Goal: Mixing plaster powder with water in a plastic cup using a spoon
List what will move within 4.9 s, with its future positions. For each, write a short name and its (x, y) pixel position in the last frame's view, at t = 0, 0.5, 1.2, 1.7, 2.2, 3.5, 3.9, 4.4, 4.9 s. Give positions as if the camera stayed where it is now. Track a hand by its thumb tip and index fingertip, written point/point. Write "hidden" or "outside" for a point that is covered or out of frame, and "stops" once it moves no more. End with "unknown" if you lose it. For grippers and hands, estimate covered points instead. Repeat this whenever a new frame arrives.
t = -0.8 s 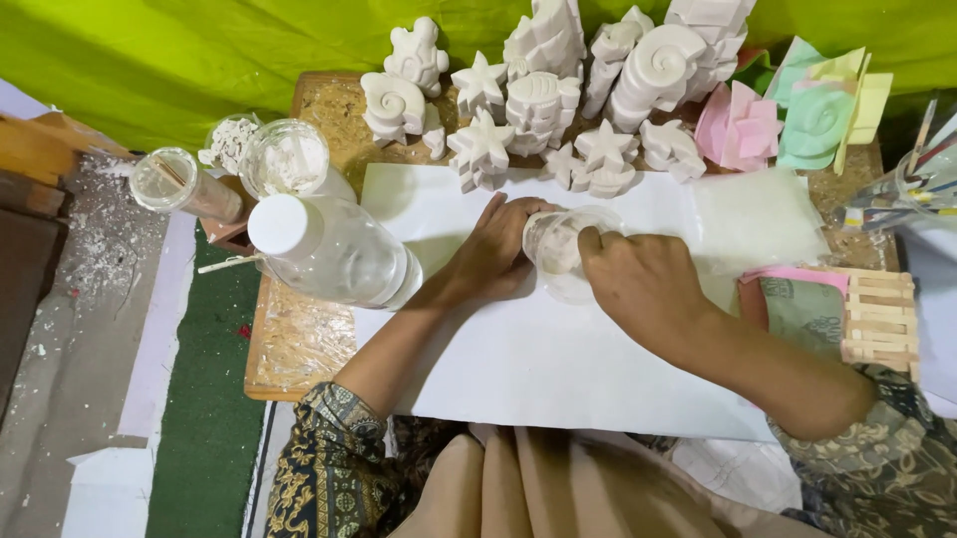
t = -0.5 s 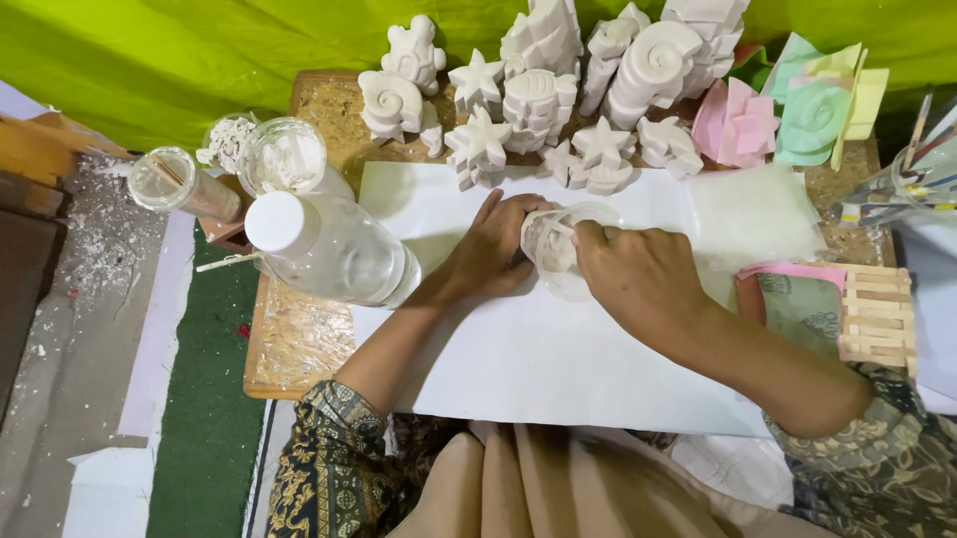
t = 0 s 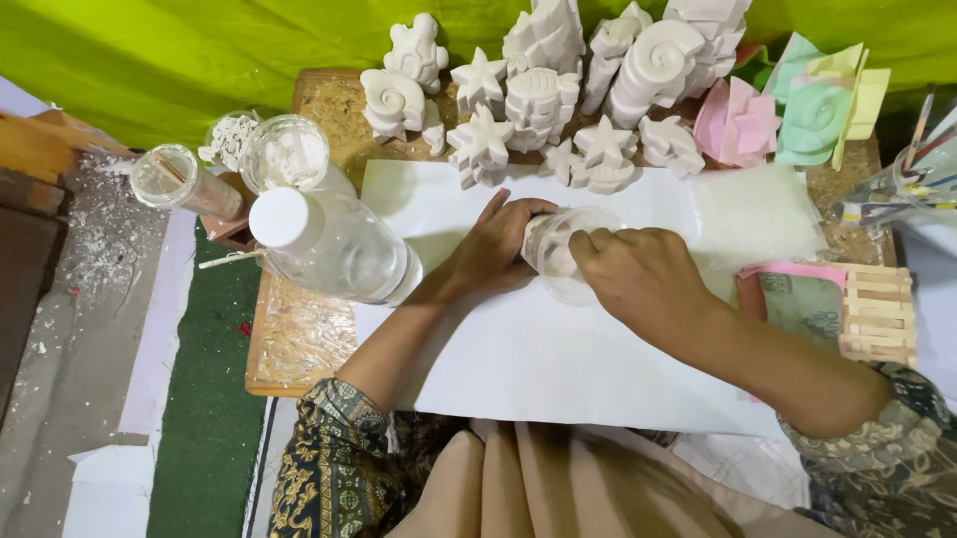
small mixing spoon: (571, 241) (578, 250) (572, 256) (570, 253) hidden (552, 262) (552, 268) (567, 250) (558, 259)
right hand: (606, 241)/(603, 264) (618, 246)/(622, 270) (607, 249)/(619, 279) (614, 251)/(620, 279) (589, 262)/(589, 275) (600, 264)/(591, 277) (605, 259)/(598, 272) (612, 257)/(601, 262) (605, 264)/(598, 273)

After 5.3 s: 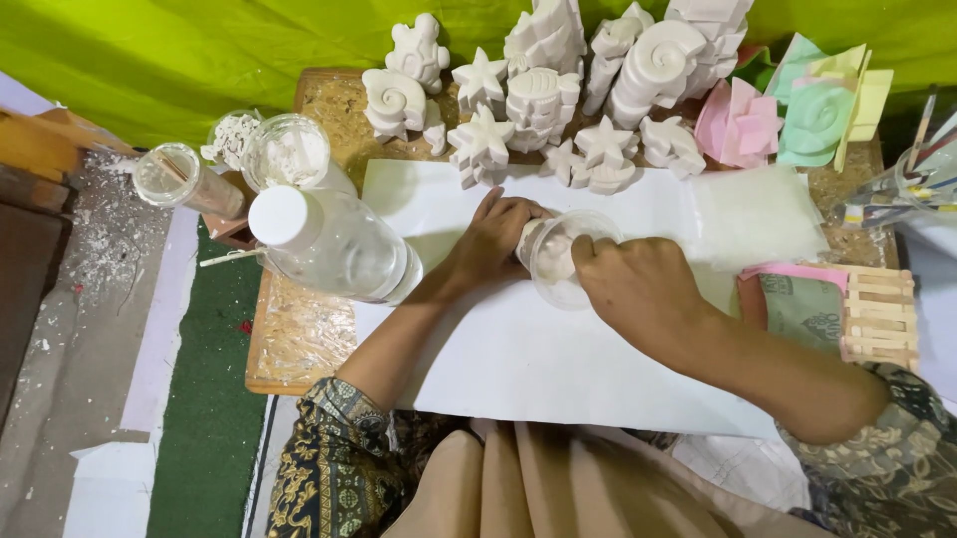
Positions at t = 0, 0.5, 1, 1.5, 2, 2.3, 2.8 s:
small mixing spoon: (562, 253) (555, 263) (552, 238) (551, 237) (547, 255) (547, 238) (545, 251)
right hand: (607, 255)/(599, 264) (601, 254)/(605, 280) (601, 239)/(599, 258) (590, 253)/(594, 272) (594, 261)/(581, 268) (594, 249)/(578, 251) (600, 269)/(584, 269)

